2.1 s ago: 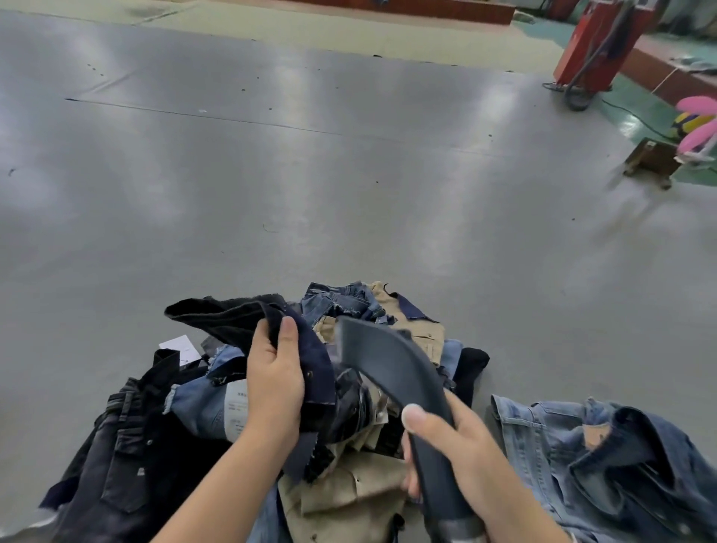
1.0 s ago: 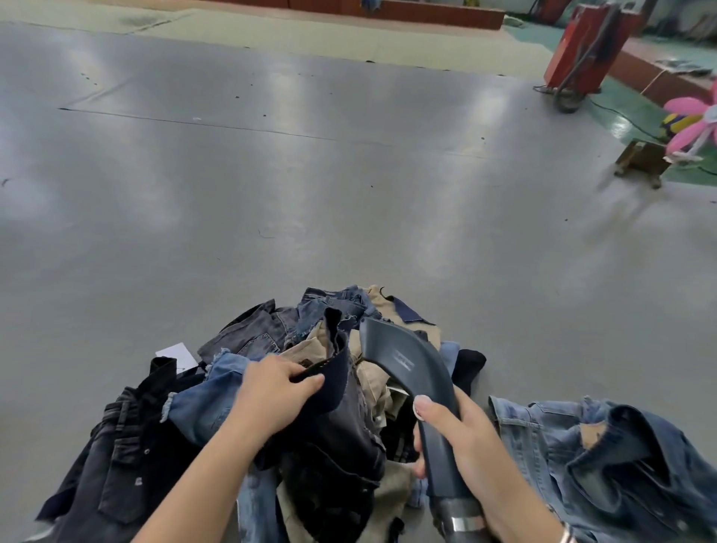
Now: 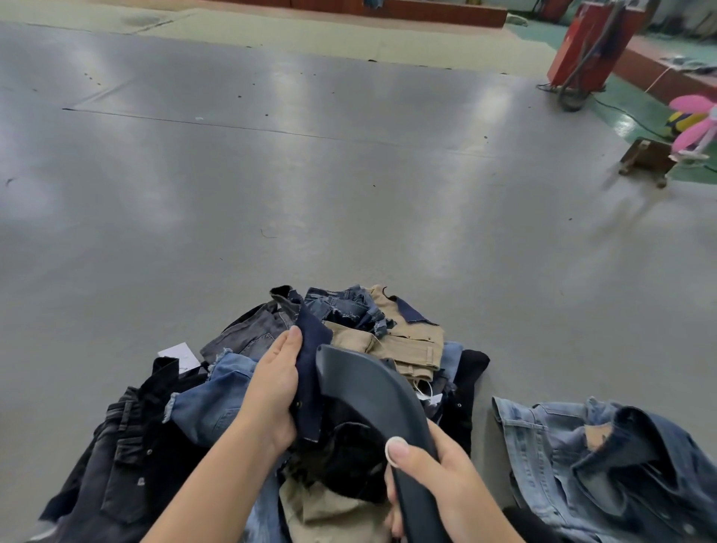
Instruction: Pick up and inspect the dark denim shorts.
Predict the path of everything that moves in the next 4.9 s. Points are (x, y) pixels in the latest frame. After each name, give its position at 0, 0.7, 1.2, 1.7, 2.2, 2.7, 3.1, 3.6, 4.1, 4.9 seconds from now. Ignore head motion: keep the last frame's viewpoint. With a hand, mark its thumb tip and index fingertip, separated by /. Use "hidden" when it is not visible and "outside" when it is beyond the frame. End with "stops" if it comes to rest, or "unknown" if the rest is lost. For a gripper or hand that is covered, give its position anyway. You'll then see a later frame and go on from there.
dark denim shorts with navy waistband: (330, 431) (347, 408) (316, 442) (358, 420) (337, 418) (317, 431) (348, 428) (307, 446) (345, 418) (325, 422)
dark gray handheld thread trimmer with hose: (394, 409) (433, 375) (387, 431) (423, 365) (431, 375) (391, 424) (440, 363) (376, 433) (433, 372) (399, 405)
left hand: (298, 326)/(315, 325) (306, 370)/(312, 383) (302, 323)/(327, 347) (329, 341)/(350, 360) (308, 389)/(320, 371) (313, 327)/(330, 341) (335, 344)/(353, 356) (288, 316)/(303, 334) (300, 318)/(320, 326) (294, 309)/(312, 318)
right hand: (381, 451)/(371, 422) (411, 410)/(416, 410) (372, 486)/(367, 426) (405, 391)/(403, 398) (410, 410)/(414, 409) (375, 464)/(376, 421) (422, 386)/(422, 393) (375, 495)/(368, 432) (408, 411)/(412, 400) (391, 464)/(381, 416)

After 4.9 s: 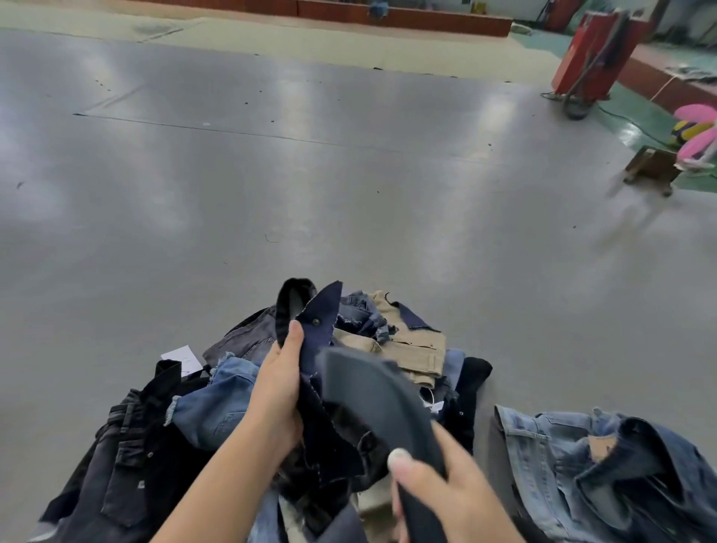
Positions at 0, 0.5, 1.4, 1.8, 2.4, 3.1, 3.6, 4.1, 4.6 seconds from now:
dark denim shorts with navy waistband: (325, 428) (348, 426) (348, 418) (315, 432) (319, 416) (315, 437) (337, 428) (353, 422) (350, 423)
dark gray handheld thread trimmer with hose: (398, 412) (435, 362) (440, 364) (394, 416) (411, 398) (401, 422) (402, 407) (455, 371) (455, 349)
left hand: (295, 314)/(313, 323) (344, 342)/(360, 348) (305, 320)/(323, 330) (290, 308)/(312, 324) (290, 312)/(309, 322) (294, 315)/(314, 322) (307, 318)/(331, 328) (309, 321)/(329, 329) (338, 334)/(357, 333)
right hand: (389, 472)/(380, 423) (417, 384)/(417, 390) (418, 390)/(419, 395) (393, 467)/(374, 417) (411, 449)/(390, 418) (403, 473)/(381, 419) (400, 453)/(383, 413) (447, 417)/(441, 414) (440, 372)/(440, 381)

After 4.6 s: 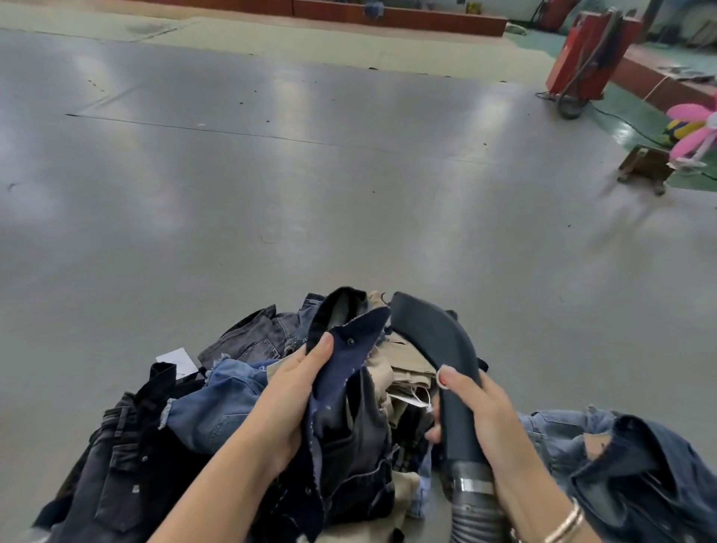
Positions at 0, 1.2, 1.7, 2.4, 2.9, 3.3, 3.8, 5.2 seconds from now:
dark denim shorts with navy waistband: (345, 425) (308, 429) (318, 434) (328, 353) (328, 357) (349, 362) (332, 451) (345, 445)
dark gray handheld thread trimmer with hose: (449, 349) (396, 417) (431, 376) (469, 361) (445, 369) (453, 373) (404, 418) (411, 404)
left hand: (332, 335)/(352, 335) (290, 315)/(303, 315) (313, 339)/(324, 329) (286, 379)/(275, 371) (289, 379)/(289, 385) (328, 317)/(338, 319) (284, 315)/(302, 324) (321, 324)/(344, 327)
right hand: (435, 373)/(435, 382) (398, 467)/(383, 419) (419, 417)/(412, 403) (440, 395)/(449, 394) (429, 399)/(429, 392) (433, 408)/(432, 389) (418, 479)/(390, 400) (415, 447)/(401, 428)

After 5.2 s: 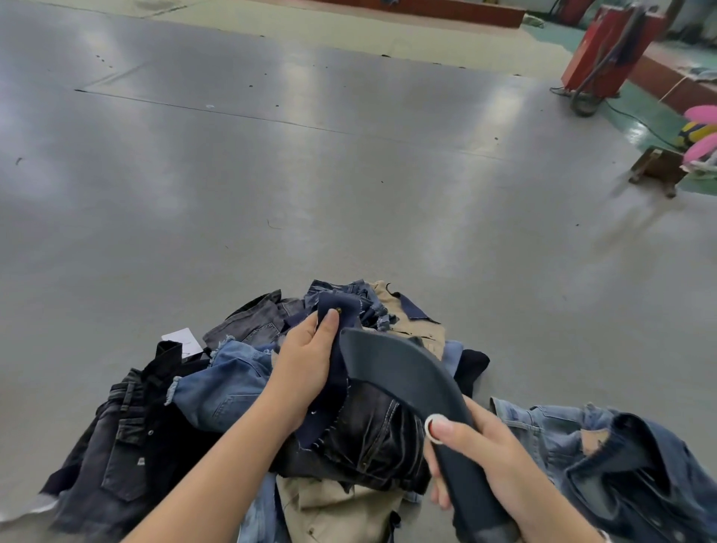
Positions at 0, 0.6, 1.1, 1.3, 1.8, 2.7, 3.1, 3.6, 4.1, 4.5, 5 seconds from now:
dark denim shorts with navy waistband: (353, 425) (331, 434) (353, 428) (351, 422) (348, 426) (344, 418) (344, 424) (342, 422) (336, 452) (327, 441) (325, 436)
dark gray handheld thread trimmer with hose: (423, 387) (407, 419) (425, 385) (465, 348) (423, 376) (457, 349) (418, 382) (452, 368) (426, 378) (421, 399) (439, 374)
left hand: (333, 307)/(355, 311) (307, 299)/(327, 310) (339, 318)/(360, 328) (332, 314)/(350, 325) (335, 317)/(358, 323) (330, 315)/(350, 327) (335, 318)/(359, 326) (332, 359)/(348, 350) (345, 334)/(373, 344) (321, 318)/(349, 339) (328, 319)/(352, 335)
right hand: (427, 428)/(412, 410) (410, 462)/(389, 407) (422, 426)/(410, 407) (450, 386)/(447, 383) (420, 413)/(411, 410) (446, 388)/(443, 397) (411, 421)/(400, 413) (442, 411)/(438, 407) (411, 414)/(411, 408) (422, 462)/(402, 426) (419, 417)/(417, 412)

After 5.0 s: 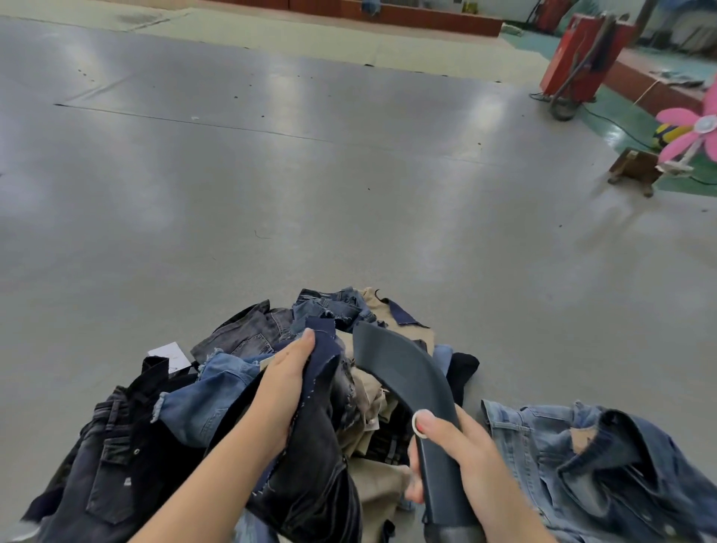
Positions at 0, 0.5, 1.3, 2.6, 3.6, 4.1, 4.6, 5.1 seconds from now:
dark denim shorts with navy waistband: (311, 448) (317, 435) (316, 423) (312, 424) (317, 386) (321, 408) (306, 417) (294, 392)
dark gray handheld thread trimmer with hose: (420, 381) (433, 369) (415, 382) (397, 405) (429, 361) (415, 384) (387, 408) (394, 418)
left hand: (312, 329)/(336, 344) (315, 326)/(331, 326) (302, 321)/(313, 315) (292, 318)/(303, 317) (287, 302)/(297, 290) (308, 324)/(338, 335) (314, 313)/(341, 344) (284, 303)/(302, 338)
right hand: (401, 424)/(400, 419) (416, 395)/(419, 402) (396, 416)/(400, 405) (389, 454)/(379, 410) (417, 394)/(416, 391) (408, 425)/(401, 405) (388, 455)/(380, 414) (395, 465)/(386, 419)

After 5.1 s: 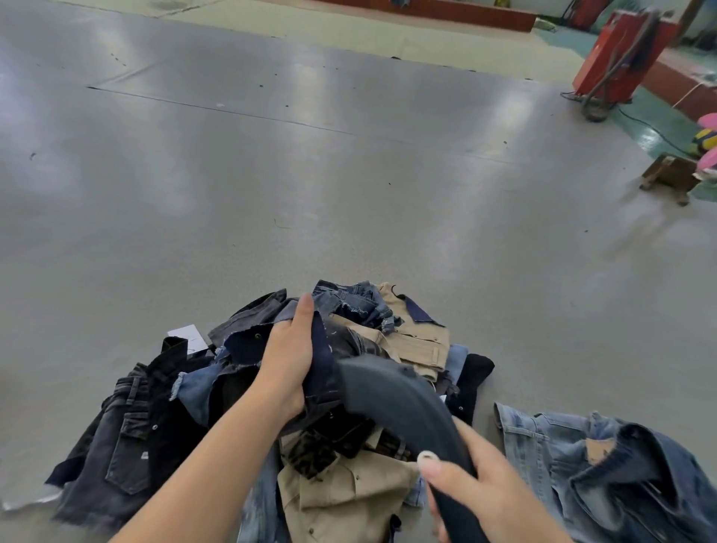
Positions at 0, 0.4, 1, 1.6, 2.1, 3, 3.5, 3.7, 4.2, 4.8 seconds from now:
dark denim shorts with navy waistband: (314, 381) (316, 379) (313, 384) (337, 413) (345, 417) (355, 434) (320, 415) (337, 384) (349, 362) (354, 390)
dark gray handheld thread trimmer with hose: (417, 414) (419, 410) (408, 425) (427, 402) (438, 398) (437, 399) (469, 378) (471, 369) (500, 366) (486, 347)
left hand: (307, 292)/(323, 328) (311, 291)/(326, 323) (300, 292)/(328, 327) (351, 324)/(371, 340) (353, 346)/(350, 366) (366, 396)/(352, 400) (302, 400)/(298, 397) (319, 301)/(313, 312) (367, 380)/(356, 381) (364, 367)/(395, 332)
right hand: (416, 461)/(408, 415) (421, 464)/(405, 412) (408, 475)/(396, 420) (424, 445)/(415, 397) (438, 446)/(435, 401) (437, 445)/(431, 401) (449, 405)/(452, 401) (453, 400)/(455, 394) (475, 395)/(478, 390) (468, 394)/(465, 379)

